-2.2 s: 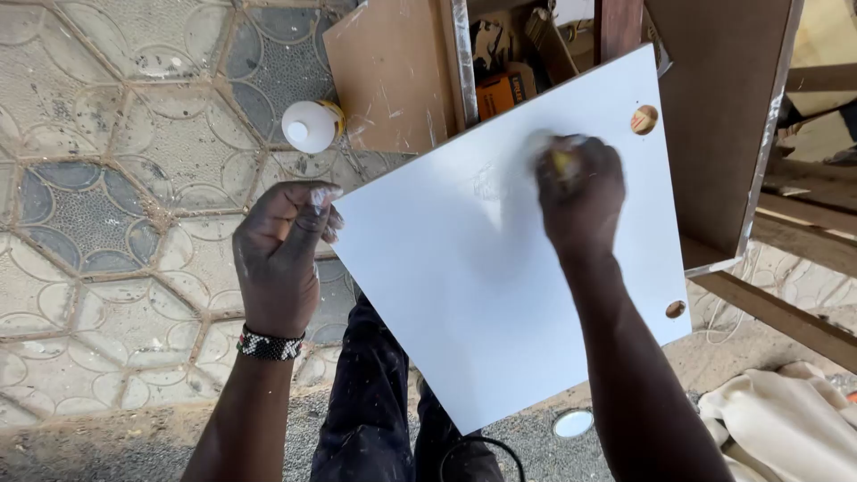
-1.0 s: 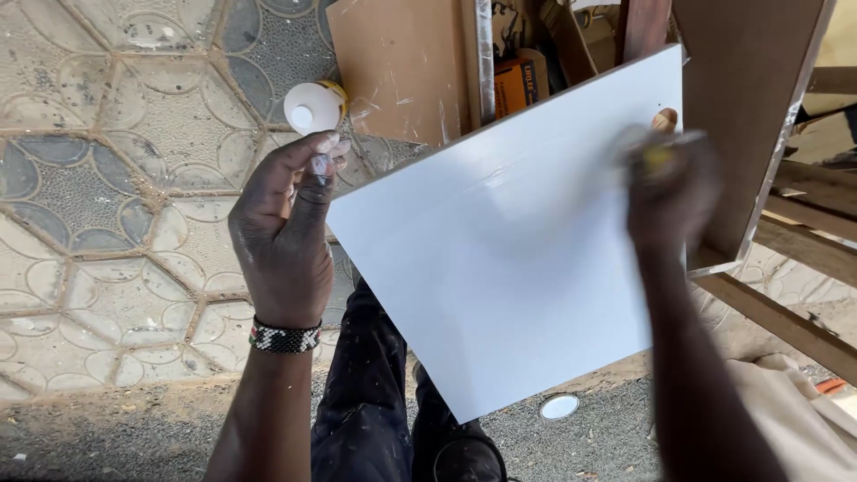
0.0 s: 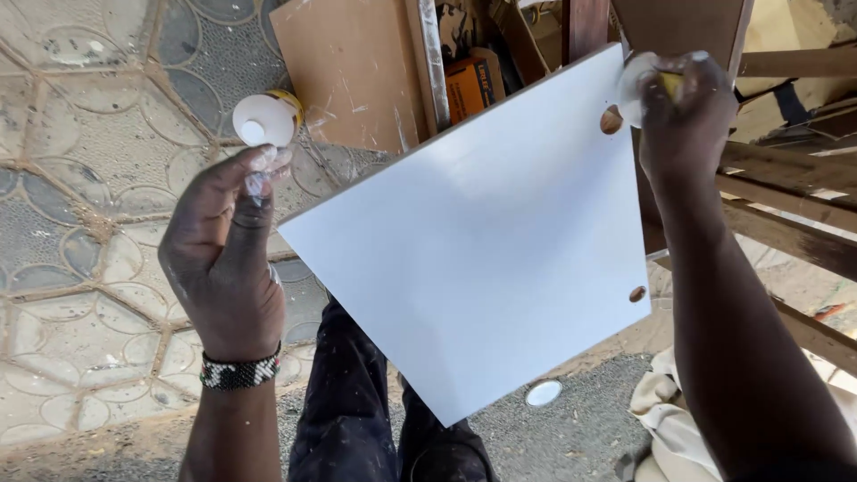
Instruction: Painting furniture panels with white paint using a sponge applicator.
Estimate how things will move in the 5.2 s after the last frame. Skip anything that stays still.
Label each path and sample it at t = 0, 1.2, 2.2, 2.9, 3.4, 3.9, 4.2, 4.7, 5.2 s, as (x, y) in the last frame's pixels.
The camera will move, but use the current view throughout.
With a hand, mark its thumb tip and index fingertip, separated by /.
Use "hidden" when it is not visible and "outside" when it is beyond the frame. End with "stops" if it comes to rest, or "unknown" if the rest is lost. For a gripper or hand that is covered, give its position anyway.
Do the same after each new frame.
round sponge applicator with yellow handle: (648, 88) (709, 51) outside (407, 148) (404, 135) (233, 213) (409, 307) (571, 393) (620, 416)
left hand: (259, 185)/(257, 160) (229, 193)/(231, 160) (153, 291)/(162, 262) (118, 337)/(129, 306) (104, 374)/(116, 342) (138, 418)/(142, 384) outside/(229, 461) outside/(435, 456) (502, 427)/(500, 408)
right hand: (615, 83)/(622, 90) (679, 57)/(691, 47) (656, 17)/outside (380, 141)/(395, 123) (378, 121)/(382, 110) (222, 209)/(204, 184) (384, 366)/(387, 363) (569, 395)/(568, 382) (635, 427)/(618, 405)

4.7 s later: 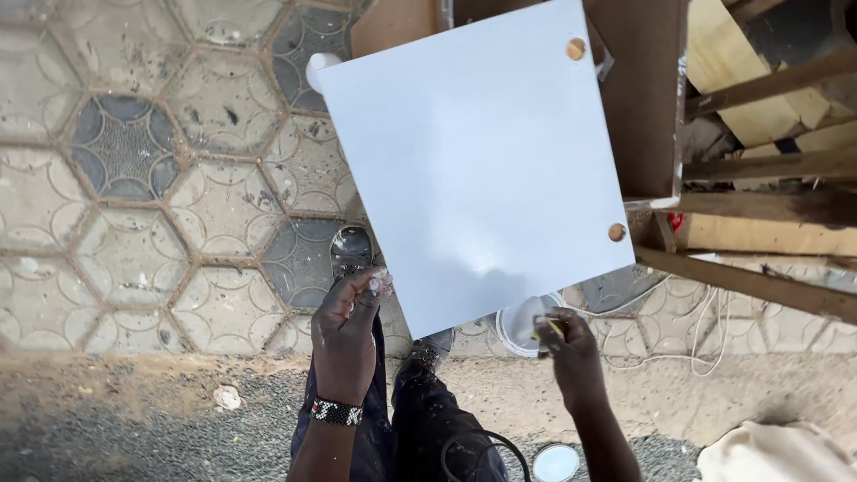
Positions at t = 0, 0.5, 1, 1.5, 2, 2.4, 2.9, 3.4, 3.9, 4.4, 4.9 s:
round sponge applicator with yellow handle: (544, 325) (594, 346) (531, 387) (396, 423) (329, 291) (325, 278) (336, 248) (333, 239) (249, 374) outside hidden
square white panel with two hinge holes: (479, 167) (479, 167) (479, 167) (479, 167) (481, 174) (465, 169) (460, 181) (469, 177) (470, 299) outside outside
left hand: (375, 286)/(382, 272) (447, 238)/(450, 236) (485, 152)/(488, 154) (523, 177)/(522, 173) (622, 134)/(622, 113) (618, 139)/(597, 112) (606, 129)/(572, 111) (644, 129)/(597, 118) (670, 185)/(604, 190) outside unknown
right hand: (541, 323)/(543, 318) (609, 358)/(592, 336) (517, 396)/(518, 370) (388, 411)/(389, 399) (345, 281)/(354, 256) (337, 262)/(337, 260) (348, 240)/(352, 227) (347, 234)/(359, 221) (266, 369)/(295, 358) outside unknown

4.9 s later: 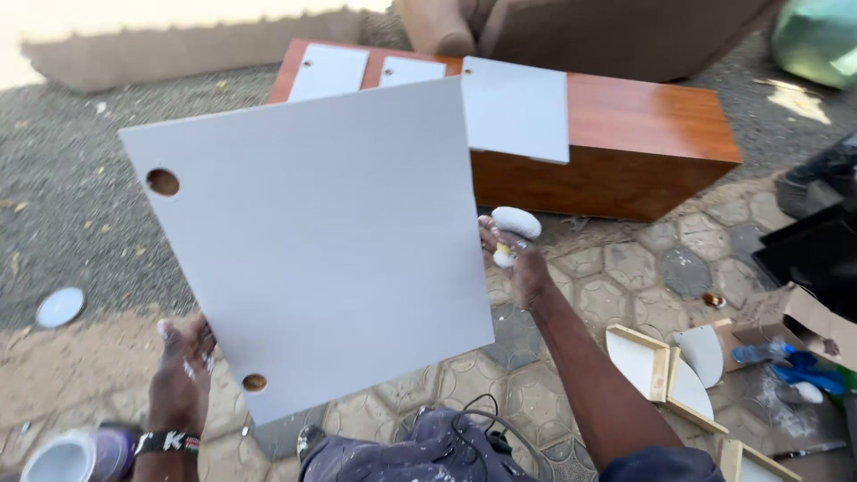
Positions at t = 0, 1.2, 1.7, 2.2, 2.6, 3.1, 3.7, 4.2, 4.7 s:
round sponge applicator with yellow handle: (513, 228) (731, 166) (713, 143) (698, 145) (694, 140) (605, 132) (463, 113) (347, 66) (321, 86)
square white panel with two hinge holes: (328, 244) (617, 171) (620, 159) (614, 159) (614, 156) (628, 153) (628, 153) (628, 153) hidden
left hand: (161, 320)/(218, 307) (564, 112)/(555, 138) (584, 108)/(565, 133) (585, 104)/(565, 131) (580, 116)/(565, 138) (547, 149)/(548, 155) (384, 186)/(382, 185) (325, 116)/(328, 120) (263, 110)/(269, 111)
right hand: (492, 228)/(478, 219) (721, 158)/(710, 162) (702, 137)/(696, 142) (689, 142)/(688, 145) (684, 136)/(682, 139) (598, 137)/(591, 140) (449, 121)/(453, 124) (337, 66)/(326, 81) (304, 93)/(308, 100)

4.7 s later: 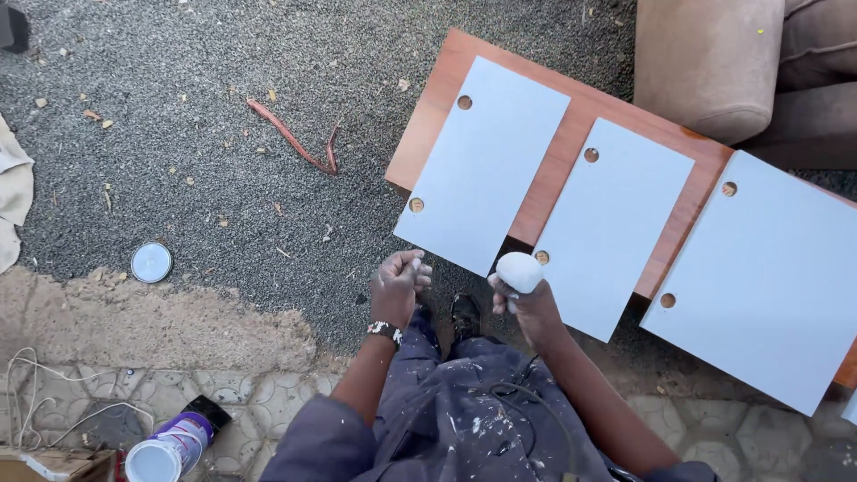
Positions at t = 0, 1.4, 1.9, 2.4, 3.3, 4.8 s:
round sponge applicator with yellow handle: (518, 273) (575, 282) (285, 416) outside outside outside
narrow white panel with handle recess: (482, 165) (443, 205) (290, 398) outside outside outside
left hand: (415, 259)/(423, 255) (403, 268)/(412, 253) (312, 451)/(316, 440) outside outside outside
right hand: (489, 282)/(488, 283) (540, 273)/(544, 270) (282, 456)/(301, 425) outside outside outside

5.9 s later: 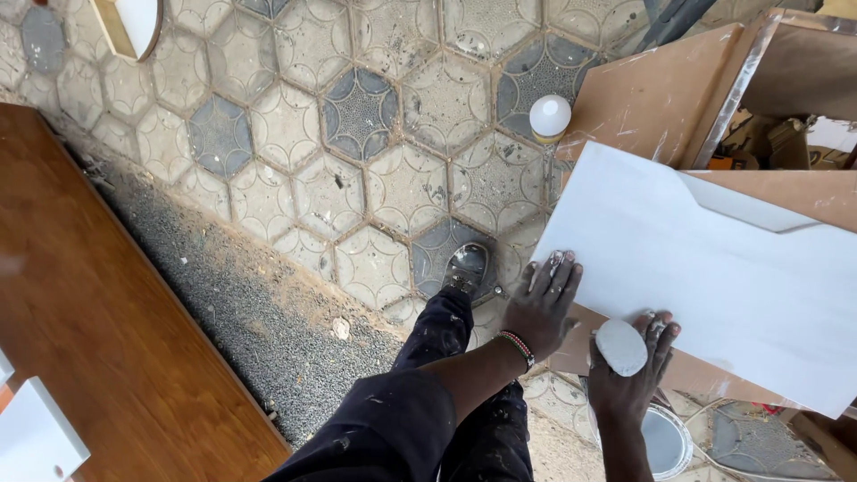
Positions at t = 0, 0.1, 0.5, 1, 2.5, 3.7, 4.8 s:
round sponge applicator with yellow handle: (621, 347) (629, 353) (641, 370) (729, 406) (627, 400) outside (593, 276)
narrow white panel with handle recess: (716, 274) (707, 270) (706, 266) (673, 266) (630, 247) stops
gray sandpaper sheet: hidden hidden hidden hidden hidden (853, 363) (784, 361)
left hand: (575, 315)/(567, 259) (568, 324)/(567, 266) (580, 360)/(584, 309) (551, 283)/(518, 235) (620, 439)/(618, 426) outside (600, 310)/(616, 299)
right hand: (597, 336)/(654, 319) (604, 345)/(656, 320) (613, 354)/(672, 340) (709, 381)/(780, 387) (610, 424)/(640, 416) (833, 370)/(849, 366) (748, 388)/(745, 369)

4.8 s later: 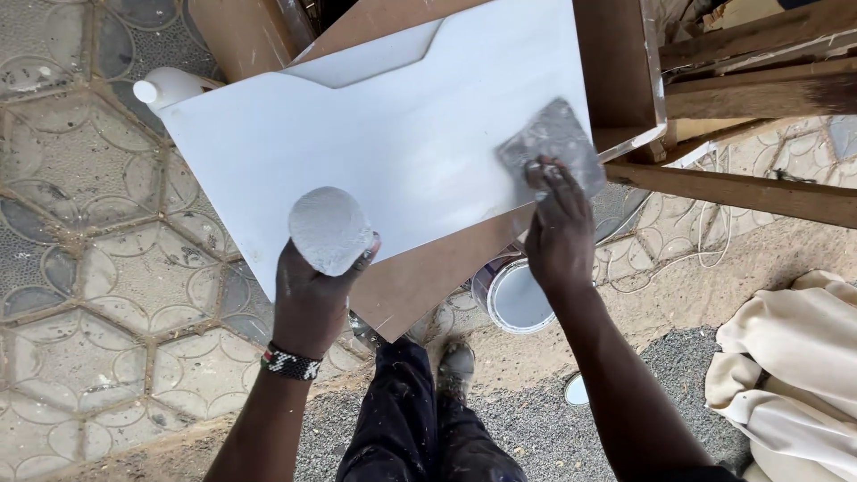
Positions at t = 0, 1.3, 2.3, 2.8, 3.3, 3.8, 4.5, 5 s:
round sponge applicator with yellow handle: (329, 232) (387, 144) (386, 173) (394, 173) (387, 166) (370, 156) (399, 163) (383, 149)
gray sandpaper sheet: (550, 151) (517, 254) (538, 230) (536, 234) (615, 198) (503, 230) (577, 61) (574, 68)
left hand: (371, 254)/(367, 234) (431, 169)/(430, 158) (423, 192)/(429, 166) (432, 197)/(432, 165) (427, 186)/(430, 162) (416, 173)/(416, 155) (437, 185)/(445, 168) (425, 168)/(431, 155)
right hand: (547, 197)/(533, 183) (528, 250)/(524, 269) (505, 219)/(516, 228) (511, 220)/(519, 223) (622, 196)/(630, 188) (504, 261)/(493, 224) (525, 90)/(564, 54) (539, 66)/(569, 35)

